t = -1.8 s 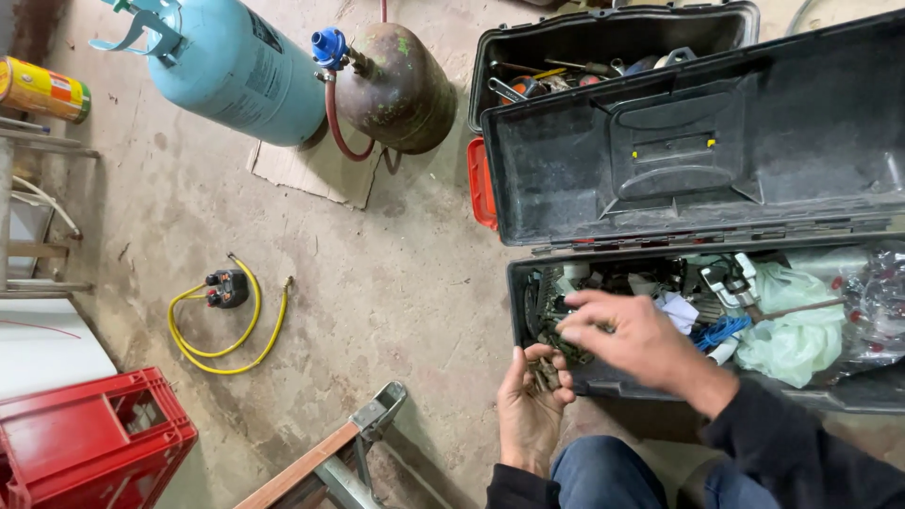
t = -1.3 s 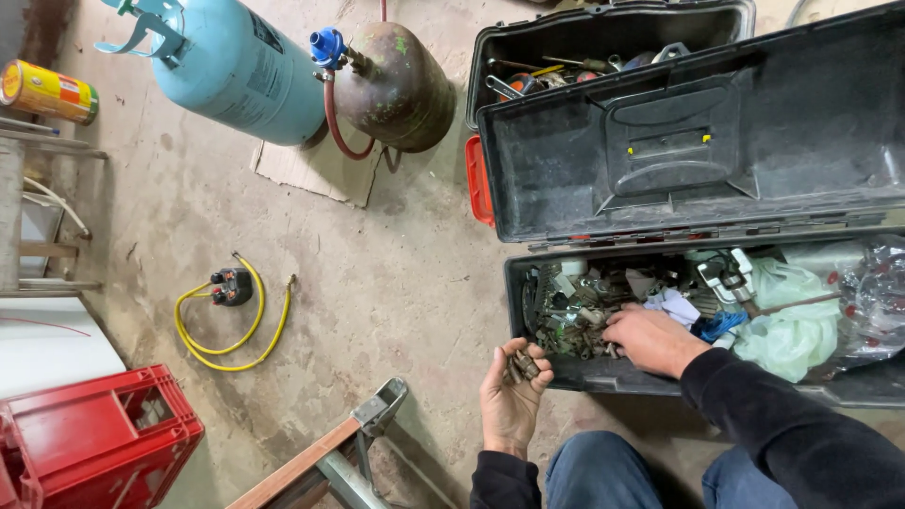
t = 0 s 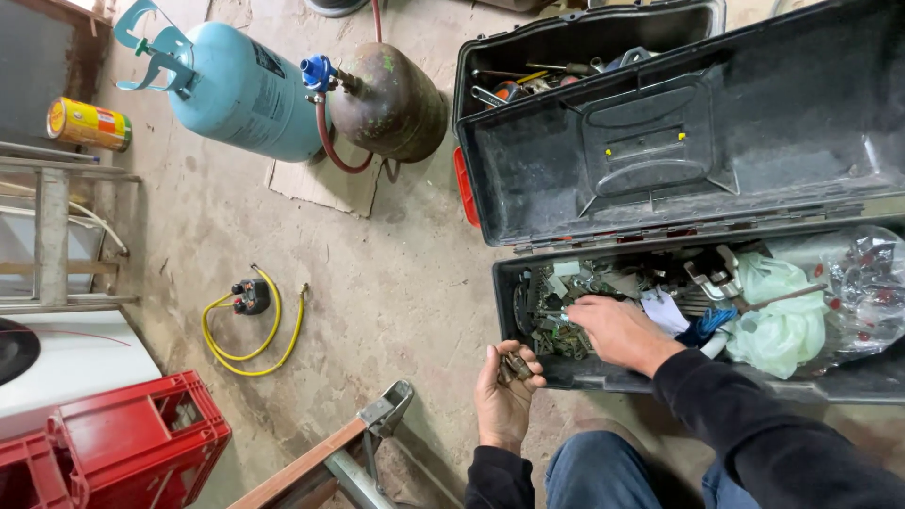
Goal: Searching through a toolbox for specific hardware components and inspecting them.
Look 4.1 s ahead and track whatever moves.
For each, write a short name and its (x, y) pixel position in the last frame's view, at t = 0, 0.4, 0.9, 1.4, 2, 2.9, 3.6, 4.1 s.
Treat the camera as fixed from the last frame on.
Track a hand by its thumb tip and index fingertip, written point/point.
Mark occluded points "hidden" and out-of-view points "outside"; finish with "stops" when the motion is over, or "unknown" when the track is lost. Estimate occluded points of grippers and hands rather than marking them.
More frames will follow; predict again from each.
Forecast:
handful of small brass fittings: (513, 368) (517, 363) (517, 366) (517, 365) (547, 401) hidden (526, 438) (512, 357)
left hand: (487, 348)/(515, 345) (490, 346)/(517, 341) (490, 348)/(517, 345) (489, 346)/(516, 342) (526, 370)/(551, 383) (549, 468)/(542, 477) (511, 412)/(527, 405) (495, 337)/(509, 337)
right hand: (588, 329)/(574, 319) (576, 330)/(567, 329) (591, 330)/(583, 327) (620, 317)/(631, 309) (614, 384)/(603, 354) (643, 408)/(636, 386) (632, 353)/(624, 334) (579, 308)/(556, 290)

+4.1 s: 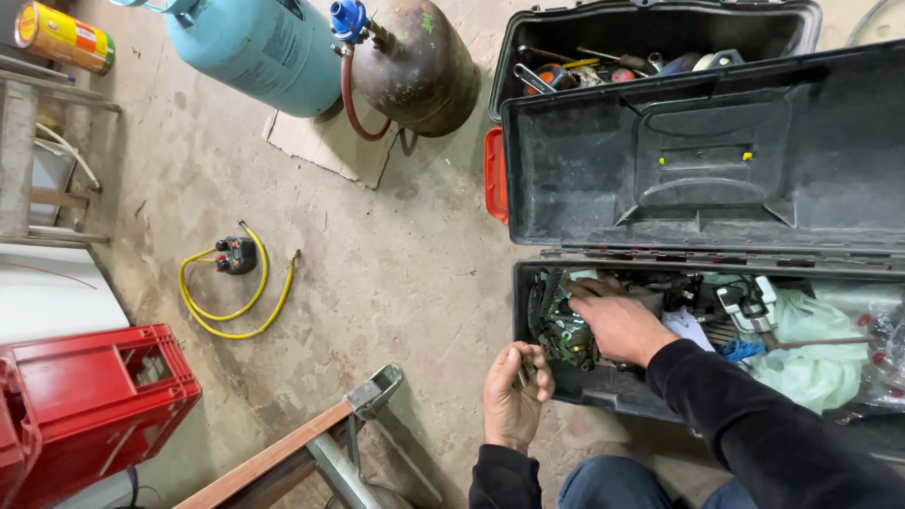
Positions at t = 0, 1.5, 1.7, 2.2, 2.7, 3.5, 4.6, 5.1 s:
handful of small brass fittings: (526, 373) (521, 373) (522, 374) (523, 375) (525, 373) (525, 376) (527, 407) (530, 406)
pale green plastic bag: (812, 356) (812, 356) (812, 356) (812, 356) (812, 356) (812, 356) (826, 368) (745, 368)
white and metal valve assembly: (748, 304) (748, 304) (748, 304) (748, 304) (748, 304) (748, 304) hidden (617, 354)
left hand: (511, 350)/(525, 351) (501, 347)/(520, 357) (503, 347)/(523, 357) (504, 347)/(523, 357) (508, 344)/(527, 355) (506, 347)/(526, 358) (513, 373)/(529, 388) (516, 373)/(535, 389)
right hand: (598, 326)/(575, 303) (595, 336)/(595, 319) (602, 328)/(617, 295) (582, 372)/(585, 347) (577, 372)/(579, 339) (604, 365)/(612, 339) (689, 374)/(707, 337) (649, 367)/(650, 331)

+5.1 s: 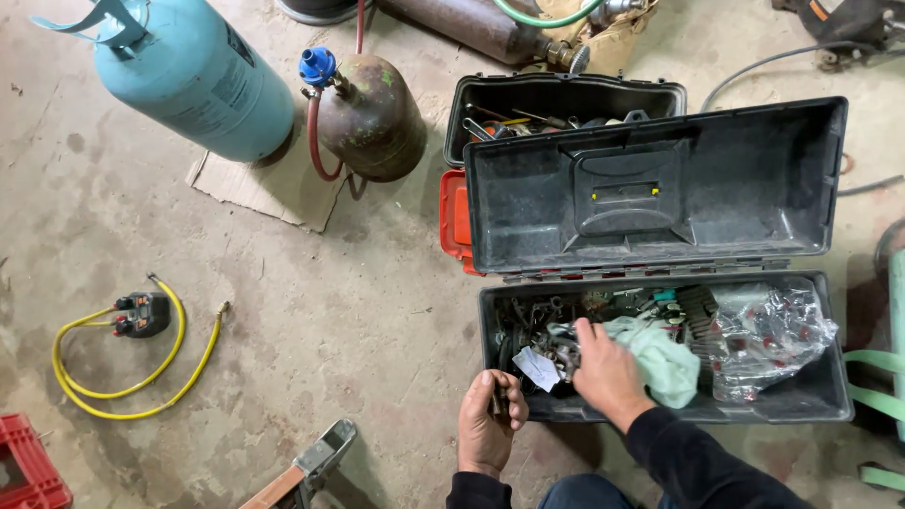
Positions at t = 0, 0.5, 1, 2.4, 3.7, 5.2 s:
pale green plastic bag: (656, 358) (579, 341) (563, 333) (577, 356) stops
clear plastic bag with red print: (766, 336) (766, 336) (766, 336) (766, 336) (660, 343) (629, 320)
white and metal valve assembly: (563, 352) (537, 361) (537, 361) (537, 361) (537, 361) hidden
ribbed metal block: (699, 314) (699, 314) (699, 314) (699, 314) hidden (662, 316)
right hand: (588, 361)/(585, 330) (591, 336)/(608, 321) (541, 355)/(537, 336) (587, 356)/(599, 324) (630, 353)/(659, 337) (616, 355)/(659, 321)

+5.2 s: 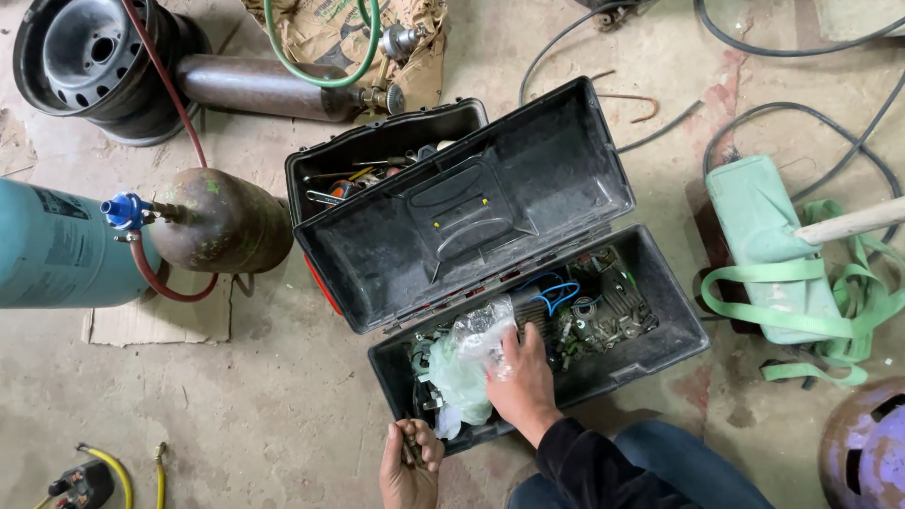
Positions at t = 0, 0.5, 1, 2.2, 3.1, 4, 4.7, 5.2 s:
handful of small brass fittings: (412, 450) (411, 449) (409, 449) (410, 451) (526, 413) (443, 431) stops
clear plastic bag with red print: (485, 334) (435, 341) stops
thin blue wire: (559, 296) (559, 296) (581, 314) (579, 319) (579, 319) (564, 327) (544, 350) (556, 328)
ribbed metal block: (527, 311) (476, 360) (486, 367) stops
left hand: (389, 427)/(409, 429) (389, 427)/(409, 431) (385, 425)/(405, 430) (387, 426)/(406, 431) (520, 386)/(527, 404) (429, 399)/(442, 410) stops
right hand: (490, 367)/(513, 324) (475, 420)/(473, 393) (606, 326)/(610, 315) (605, 324)/(595, 314) (539, 409)/(540, 380) (577, 325)/(592, 291) (511, 378)/(512, 346) (529, 378)/(533, 350)

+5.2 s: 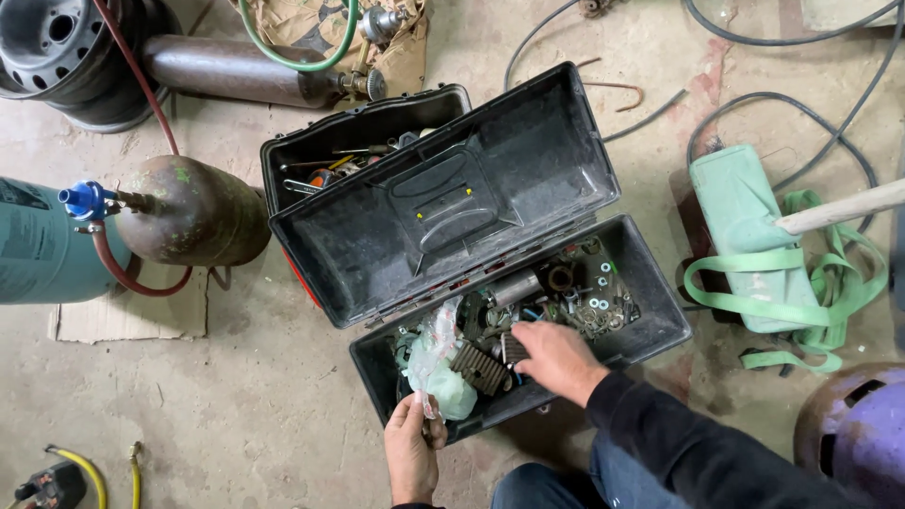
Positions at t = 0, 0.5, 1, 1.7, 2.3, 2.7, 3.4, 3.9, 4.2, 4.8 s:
thin blue wire: (552, 315) (573, 285) stops
flat notched metal strip: (506, 346) (468, 330) stops
right hand: (516, 370)/(520, 342) (603, 327)/(580, 276) (585, 284)/(581, 269) (585, 291)/(569, 273) (584, 324)/(549, 311) (616, 321)/(598, 319) (574, 334)/(550, 315) (568, 325)/(549, 319) (619, 307)/(622, 311) (546, 311)/(530, 301)

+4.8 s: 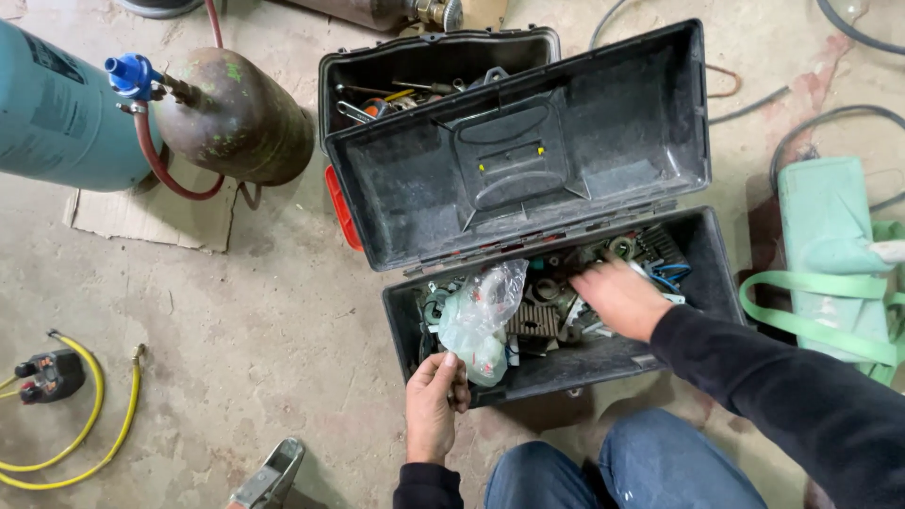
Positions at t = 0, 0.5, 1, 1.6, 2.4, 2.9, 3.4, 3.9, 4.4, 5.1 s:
clear plastic bag with red print: (493, 294) (493, 294) (493, 294) (510, 297) (539, 306) (624, 274) (686, 262) (655, 306) stops
left hand: (449, 357)/(458, 368) (450, 358)/(460, 371) (449, 358)/(460, 370) (452, 357)/(463, 363) (451, 350)/(435, 328) (457, 348)/(442, 327) (457, 347)/(446, 325) stops
right hand: (601, 302)/(585, 288) (596, 328)/(572, 298) (616, 296)/(605, 285) (540, 343)/(524, 304) (574, 326)/(551, 318) (543, 348)/(528, 315) (638, 285)/(626, 269) (557, 325)/(554, 312) (582, 293)/(581, 271) (588, 314)/(556, 299)

